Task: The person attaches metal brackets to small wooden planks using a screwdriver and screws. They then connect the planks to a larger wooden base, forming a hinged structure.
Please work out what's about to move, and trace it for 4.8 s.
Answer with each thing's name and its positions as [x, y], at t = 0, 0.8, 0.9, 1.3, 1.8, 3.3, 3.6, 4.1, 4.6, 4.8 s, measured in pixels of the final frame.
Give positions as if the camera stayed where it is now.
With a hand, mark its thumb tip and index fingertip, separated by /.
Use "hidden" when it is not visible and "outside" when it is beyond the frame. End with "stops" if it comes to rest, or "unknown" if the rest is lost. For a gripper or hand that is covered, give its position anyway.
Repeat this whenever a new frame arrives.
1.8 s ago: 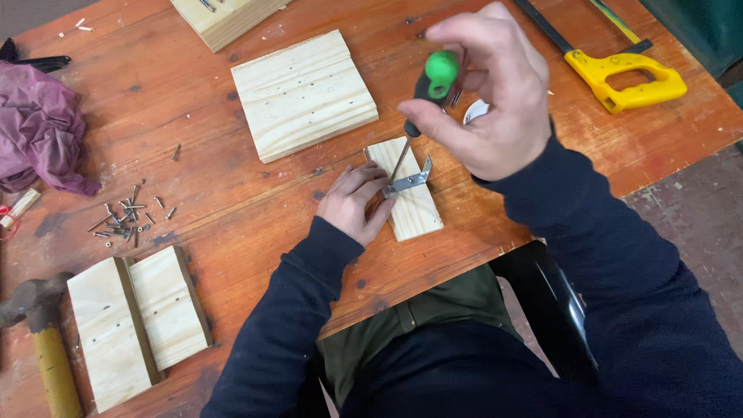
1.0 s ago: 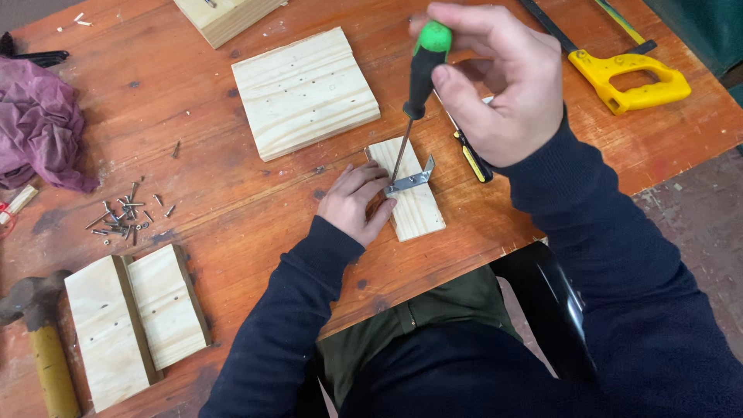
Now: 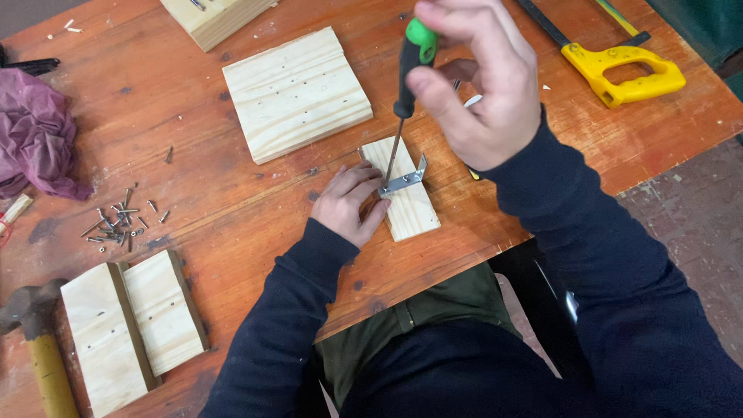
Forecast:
green and black screwdriver: [404, 107] [383, 121] [386, 120] [399, 110] [407, 108] [417, 134] [409, 134] [417, 124] [390, 109] [370, 100]
left hand: [386, 201]/[385, 182] [387, 200]/[383, 182] [387, 200]/[383, 180] [387, 200]/[384, 181] [387, 200]/[384, 181] [399, 214]/[382, 174] stops
right hand: [417, 69]/[421, 16] [386, 74]/[412, 39] [375, 76]/[409, 29] [386, 63]/[411, 19] [380, 58]/[404, 21] [411, 107]/[396, 68] [392, 118]/[370, 76] [389, 96]/[405, 45] [383, 92]/[363, 43] [371, 97]/[340, 45]

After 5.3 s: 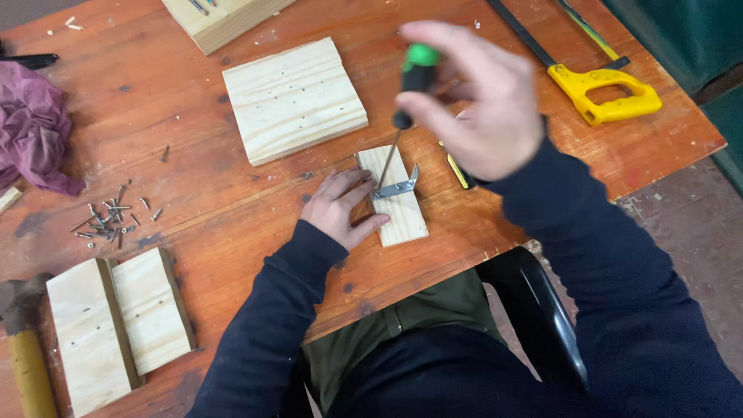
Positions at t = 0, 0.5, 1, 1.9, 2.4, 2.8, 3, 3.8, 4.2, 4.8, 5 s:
green and black screwdriver: [403, 118] [460, 154] [441, 180] [451, 199] stops
small wooden plank with metal bracket: [392, 195] [394, 194] [388, 194] [382, 195] [375, 200] [374, 198] [370, 180] [387, 146] [365, 126] [331, 132] [326, 141]
large square wooden board with holes: [295, 100] [295, 100] [295, 100] [295, 100] [295, 100] [295, 100] [293, 95] [328, 174] [339, 189] [349, 198] [350, 201]
left hand: [387, 219]/[373, 184] [387, 218]/[379, 190] [389, 218]/[374, 193] [351, 195]/[327, 165] [349, 190]/[322, 163] [308, 160]/[303, 148] [340, 147]/[318, 119] [383, 229]/[363, 207] [343, 205]/[327, 180] [334, 202]/[327, 207] [317, 187]/[307, 184]
right hand: [400, 94]/[407, 35] [461, 172]/[474, 136] [445, 204]/[448, 178] [417, 185]/[402, 169] [388, 218]/[353, 181] [391, 216]/[362, 175] [382, 208]/[359, 154] [390, 185]/[373, 112] [370, 129]/[352, 92] [344, 137]/[322, 115] [337, 141]/[313, 122]

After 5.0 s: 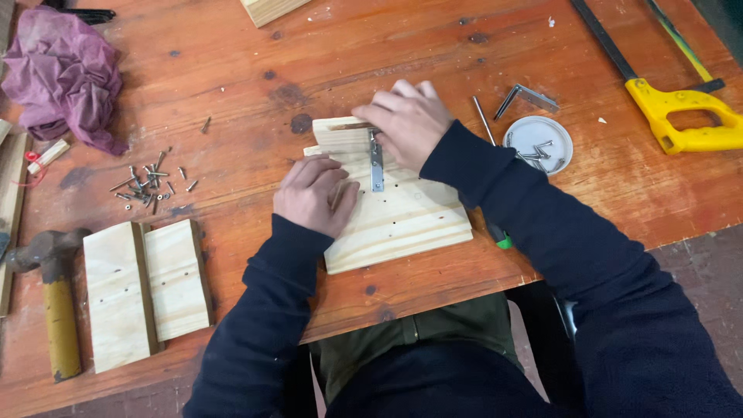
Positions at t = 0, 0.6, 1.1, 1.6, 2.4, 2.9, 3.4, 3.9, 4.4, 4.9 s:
left hand: [354, 184]/[344, 179] [374, 198]/[370, 188] [373, 203]/[372, 189] [378, 207]/[376, 189] [386, 215]/[376, 190] [386, 218]/[378, 192] [391, 236]/[395, 225] [556, 237]/[549, 171] [555, 228]/[543, 169] [550, 215]/[540, 173]
right hand: [381, 138]/[360, 115] [377, 132]/[356, 111] [372, 135]/[360, 110] [372, 139]/[362, 112] [369, 139]/[365, 110] [381, 132]/[370, 85] [555, 159]/[552, 139] [560, 165]/[557, 147] [544, 166]/[540, 149] [535, 163]/[533, 152]

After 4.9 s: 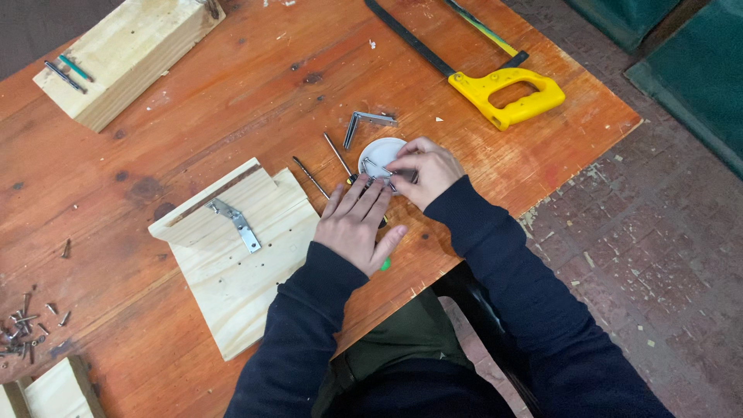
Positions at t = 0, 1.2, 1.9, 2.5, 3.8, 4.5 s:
small wooden plank with metal bracket: [215, 206] [215, 206] [215, 206] [215, 206] [233, 194] [206, 206]
large square wooden board with holes: [254, 261] [254, 261] [254, 261] [254, 261] [274, 253] [249, 267]
small silver screw: [391, 178] [355, 213] [235, 228] [238, 228] [240, 229] [228, 227]
left hand: [406, 229]/[389, 191] [348, 222]/[349, 213] [236, 260]/[219, 251] [240, 257]/[224, 246] [199, 231]/[172, 223] [170, 246]/[126, 234]
right hand: [394, 178]/[388, 168] [368, 205]/[359, 209] [238, 222]/[235, 222] [238, 224]/[238, 224] [248, 251]/[258, 236] [239, 233]/[235, 224]

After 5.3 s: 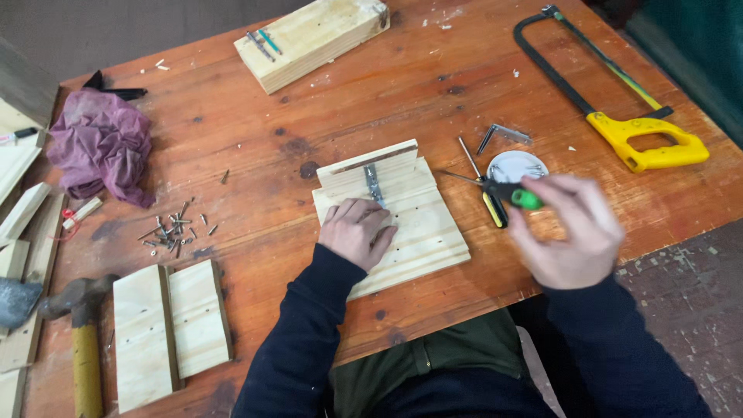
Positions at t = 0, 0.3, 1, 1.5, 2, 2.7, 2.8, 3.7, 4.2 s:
green and black screwdriver: [489, 186] [486, 187] [400, 140] [387, 129] [389, 123] [389, 120] [386, 118] [389, 122] [374, 130]
right hand: [514, 204]/[525, 181] [510, 182]/[537, 144] [421, 121]/[427, 78] [400, 104]/[401, 57] [402, 96]/[401, 49] [401, 92]/[404, 43] [391, 89]/[399, 51] [374, 89]/[399, 57] [384, 113]/[359, 67]

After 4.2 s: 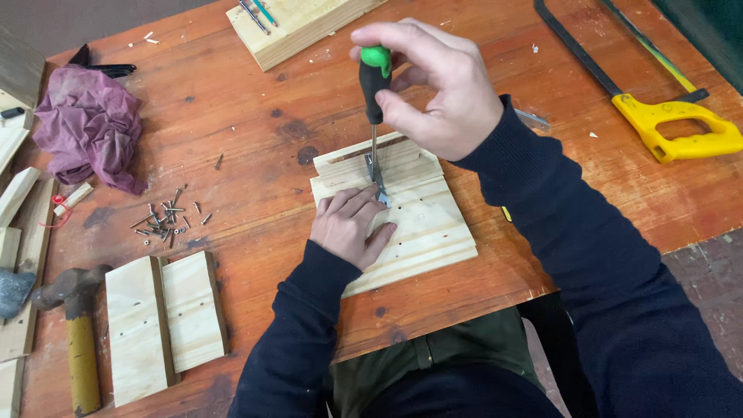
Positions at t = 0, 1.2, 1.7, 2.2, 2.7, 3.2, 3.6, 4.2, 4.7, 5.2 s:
green and black screwdriver: [374, 115] [377, 116] [379, 119] [377, 118] [376, 118] [381, 116] [379, 120] [379, 124] [381, 124] [373, 132]
small silver screw: [376, 186] [379, 187] [386, 190] [381, 191] [378, 192] [384, 189] [399, 190] [393, 195] [394, 198] [388, 195]
right hand: [386, 95]/[356, 40] [383, 83]/[374, 45] [378, 90]/[373, 55] [382, 96]/[376, 49] [386, 90]/[384, 50] [378, 84]/[391, 42] [373, 96]/[377, 57] [381, 91]/[377, 61] [367, 97]/[382, 62] [360, 116]/[369, 70]

